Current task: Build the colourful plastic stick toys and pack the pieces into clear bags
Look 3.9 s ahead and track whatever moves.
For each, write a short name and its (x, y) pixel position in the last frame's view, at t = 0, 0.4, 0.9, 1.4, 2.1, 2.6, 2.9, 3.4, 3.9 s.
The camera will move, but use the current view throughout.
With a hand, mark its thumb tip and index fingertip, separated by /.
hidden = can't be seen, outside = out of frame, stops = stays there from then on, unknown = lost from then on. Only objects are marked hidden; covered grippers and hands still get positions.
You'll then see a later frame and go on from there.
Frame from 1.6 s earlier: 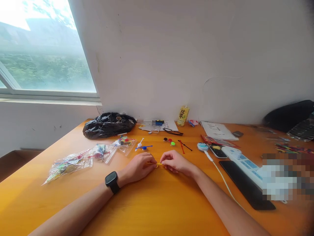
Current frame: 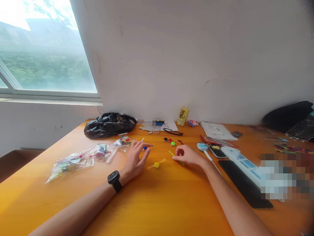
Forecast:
thin yellow plastic stick: (172, 154) (172, 157) (172, 156) (177, 143) (178, 144) (177, 151) (173, 169) (169, 185) (160, 157)
green plastic disc: (173, 144) (173, 144) (173, 144) (173, 144) (173, 144) (173, 153) (171, 175) (168, 193) (156, 159)
left hand: (149, 149)/(151, 149) (148, 149)/(151, 149) (149, 151)/(148, 146) (152, 154)/(153, 147) (158, 166)/(156, 146) (158, 169)/(157, 146) (154, 157)/(156, 146) (151, 153)/(155, 147) (152, 154)/(154, 146)
right hand: (173, 158)/(178, 158) (174, 160)/(177, 159) (175, 159)/(178, 159) (177, 145)/(177, 144) (179, 143)/(178, 145) (180, 148)/(181, 151) (177, 165)/(175, 167) (173, 182)/(170, 182) (164, 156)/(162, 158)

